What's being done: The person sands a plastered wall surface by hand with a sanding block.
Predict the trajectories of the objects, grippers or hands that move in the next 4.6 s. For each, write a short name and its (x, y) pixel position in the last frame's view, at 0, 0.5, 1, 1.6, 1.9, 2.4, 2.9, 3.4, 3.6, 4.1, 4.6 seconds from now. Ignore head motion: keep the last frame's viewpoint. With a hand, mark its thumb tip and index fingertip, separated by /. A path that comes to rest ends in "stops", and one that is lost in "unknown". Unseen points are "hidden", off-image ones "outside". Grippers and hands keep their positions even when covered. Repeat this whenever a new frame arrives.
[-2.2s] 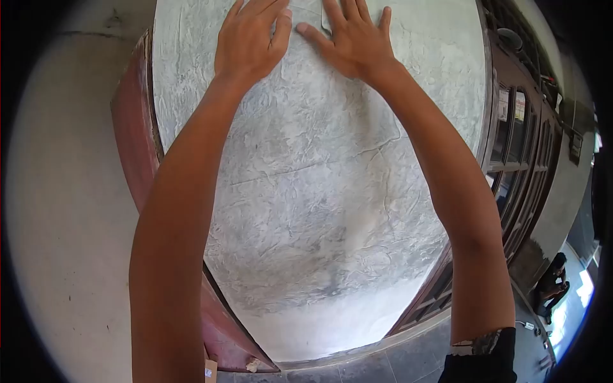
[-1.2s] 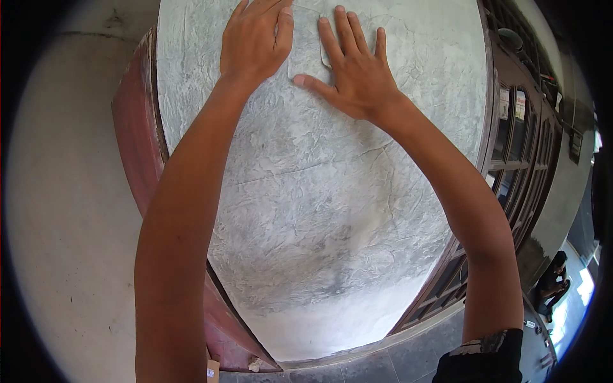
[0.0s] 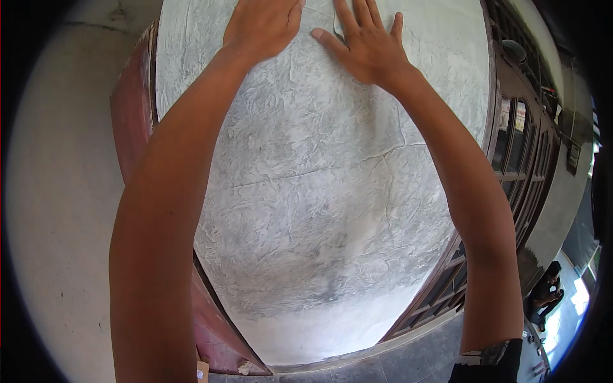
small grey sandpaper pad: (339, 27) (340, 4) (330, 56) (333, 6) (337, 14) (332, 31) (318, 50) (334, 6) (309, 61) (346, 7) (335, 17)
right hand: (313, 32)/outside (310, 1)/outside (305, 55)/(333, 10) (298, 18)/outside (306, 20)/outside (299, 43)/outside (285, 62)/(319, 6) (294, 15)/outside (279, 66)/(315, 8) (306, 14)/outside (297, 34)/outside

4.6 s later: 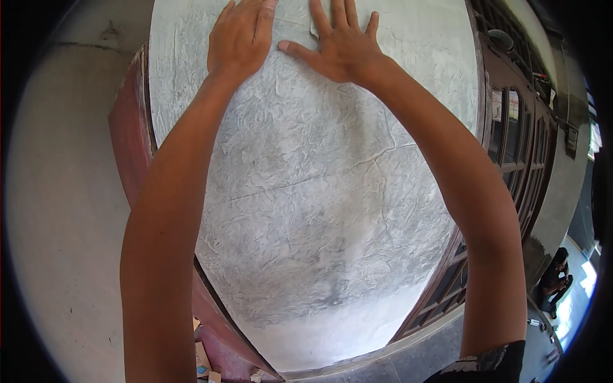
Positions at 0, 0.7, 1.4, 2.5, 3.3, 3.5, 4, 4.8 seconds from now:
small grey sandpaper pad: (315, 28) (310, 24) (315, 21) (317, 20) (320, 19) (303, 53) (324, 17) (298, 41)
left hand: (264, 1)/outside (263, 0)/outside (277, 5)/outside (278, 7)/(277, 1) (273, 5)/(273, 0) (274, 3)/outside unknown
right hand: (280, 49)/(318, 0) (275, 43)/outside (282, 40)/outside (280, 44)/outside (282, 42)/outside (275, 77)/(299, 16) (286, 37)/outside (267, 69)/(299, 9)

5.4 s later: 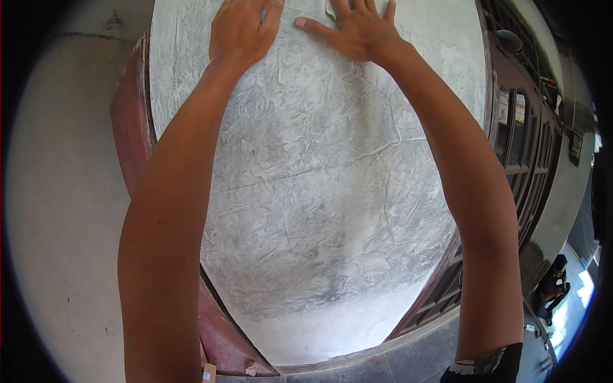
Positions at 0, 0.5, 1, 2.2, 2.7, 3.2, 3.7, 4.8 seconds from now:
small grey sandpaper pad: (330, 11) (315, 33) (313, 43) (353, 14) (356, 8) (360, 10) (368, 46) (361, 10)
right hand: (288, 34)/outside (283, 53)/outside (278, 64)/(315, 2) (327, 35)/outside (385, 49)/(390, 12) (388, 46)/(389, 14) (394, 47)/(392, 19) (385, 42)/(390, 11)

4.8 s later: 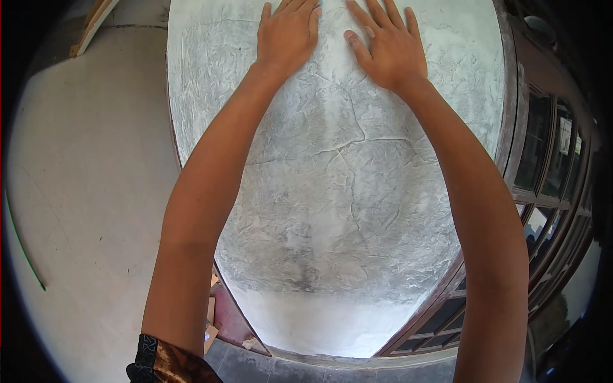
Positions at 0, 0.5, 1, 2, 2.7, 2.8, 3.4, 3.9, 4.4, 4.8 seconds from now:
small grey sandpaper pad: (317, 7) (323, 46) (330, 51) (326, 14) (322, 10) (327, 27) (331, 21) (330, 9) (340, 65) (341, 69)
left hand: (316, 18)/outside (323, 46)/(326, 23) (324, 50)/(330, 27) (326, 27)/(329, 7) (323, 22)/(321, 2) (325, 33)/(324, 12) (330, 30)/(328, 11) (329, 23)/(327, 5) (337, 61)/(336, 40) (337, 63)/(338, 41)

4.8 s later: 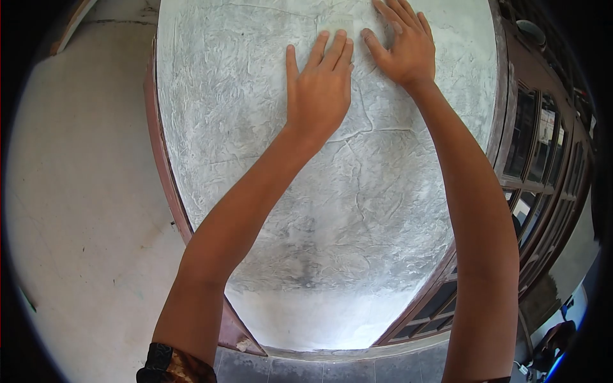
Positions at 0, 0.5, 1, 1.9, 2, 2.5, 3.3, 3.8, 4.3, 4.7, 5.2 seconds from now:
small grey sandpaper pad: (350, 60) (347, 27) (346, 34) (345, 45) (344, 36) (345, 7) (342, 8) (340, 9) (346, 50) (344, 49) outside
left hand: (347, 54)/(348, 33) (341, 35)/(341, 17) (338, 12)/outside (343, 38)/(343, 18) (342, 39)/(344, 19) (343, 18)/(343, 0) (338, 4)/outside (339, 18)/(338, 2) (344, 41)/(345, 20) (339, 44)/(341, 23) (343, 10)/outside

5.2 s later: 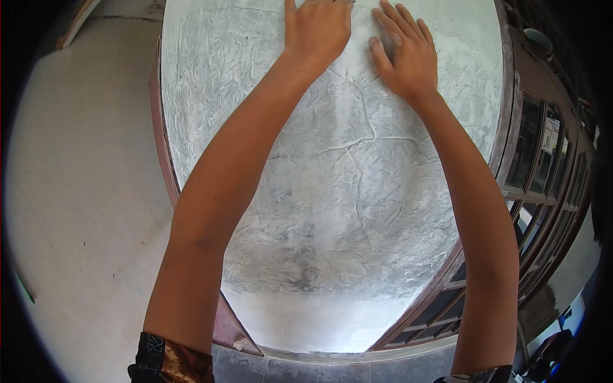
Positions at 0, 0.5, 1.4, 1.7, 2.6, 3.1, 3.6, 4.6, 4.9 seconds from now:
small grey sandpaper pad: (351, 3) (349, 17) (354, 64) (357, 54) (347, 52) (348, 1) (347, 10) (346, 2) (350, 34)
left hand: (348, 16)/outside (343, 19)/(341, 3) (350, 56)/(352, 35) (350, 45)/(354, 27) (344, 52)/(344, 33) (349, 12)/outside (342, 13)/outside (341, 8)/outside (347, 32)/(350, 13)

